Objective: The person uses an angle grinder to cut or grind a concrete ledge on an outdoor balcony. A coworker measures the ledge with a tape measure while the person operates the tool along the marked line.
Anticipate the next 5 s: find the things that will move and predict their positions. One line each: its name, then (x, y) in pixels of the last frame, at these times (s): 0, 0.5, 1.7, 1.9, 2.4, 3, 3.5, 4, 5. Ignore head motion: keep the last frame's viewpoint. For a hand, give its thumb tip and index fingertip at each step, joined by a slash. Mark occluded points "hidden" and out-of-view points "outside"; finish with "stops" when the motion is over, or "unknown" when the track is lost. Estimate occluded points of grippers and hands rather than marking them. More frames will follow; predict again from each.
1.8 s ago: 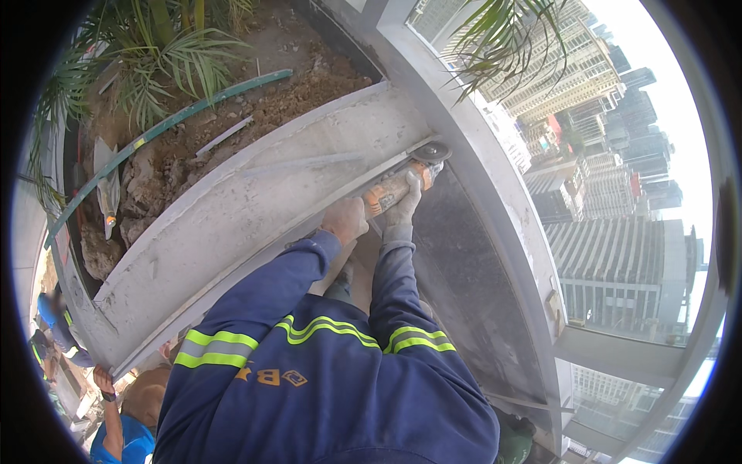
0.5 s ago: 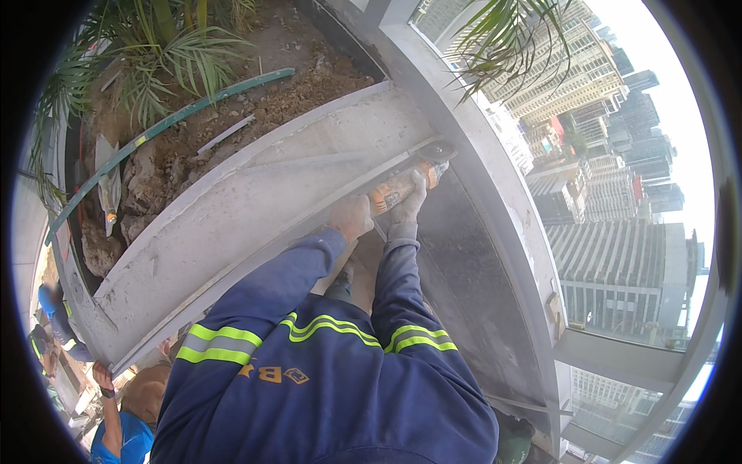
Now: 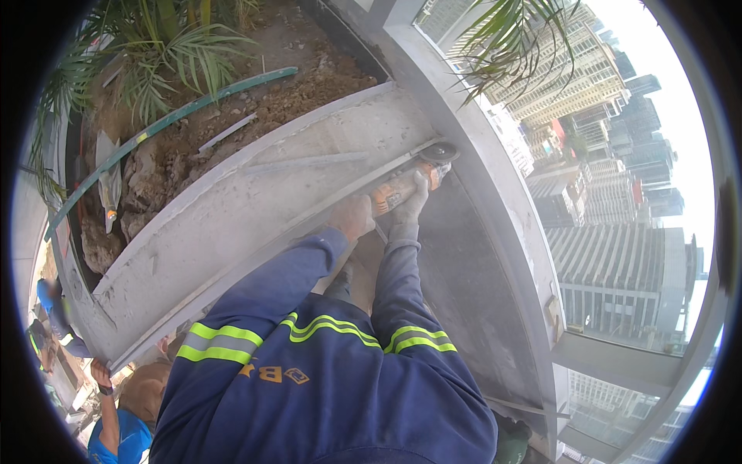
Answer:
orange angle grinder: (408, 182) (401, 186) (395, 186) (393, 188) (392, 190) (392, 188) (393, 188) (394, 187) (404, 190)
left hand: (364, 219)/(362, 213) (359, 221)/(357, 214) (354, 224)/(352, 216) (352, 225)/(350, 216) (349, 225)/(347, 218) (350, 225)/(349, 218) (350, 227)/(348, 218) (353, 227)/(351, 217) (359, 223)/(357, 217)
right hand: (418, 174)/(407, 170) (413, 176)/(402, 170) (407, 177)/(399, 173) (406, 178)/(399, 174) (405, 182)/(396, 176) (405, 180)/(397, 175) (405, 181)/(397, 174) (407, 180)/(399, 173) (416, 181)/(408, 173)

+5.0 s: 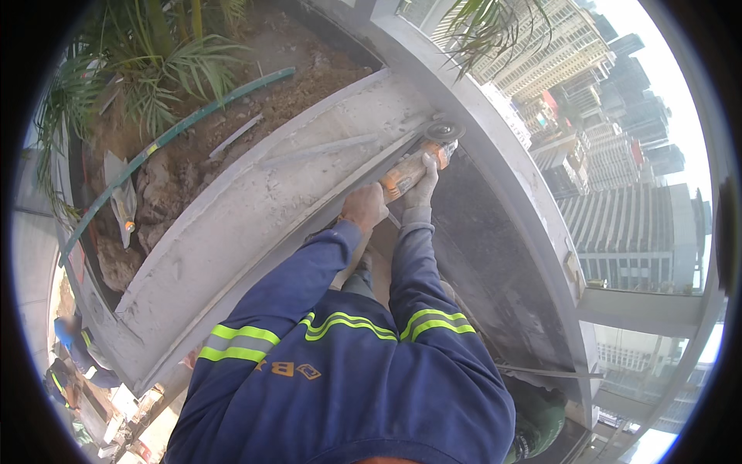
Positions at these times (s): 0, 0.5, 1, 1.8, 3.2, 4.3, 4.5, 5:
right hand: (425, 156)/(416, 151) (416, 161)/(410, 158) (409, 161)/(404, 159) stops

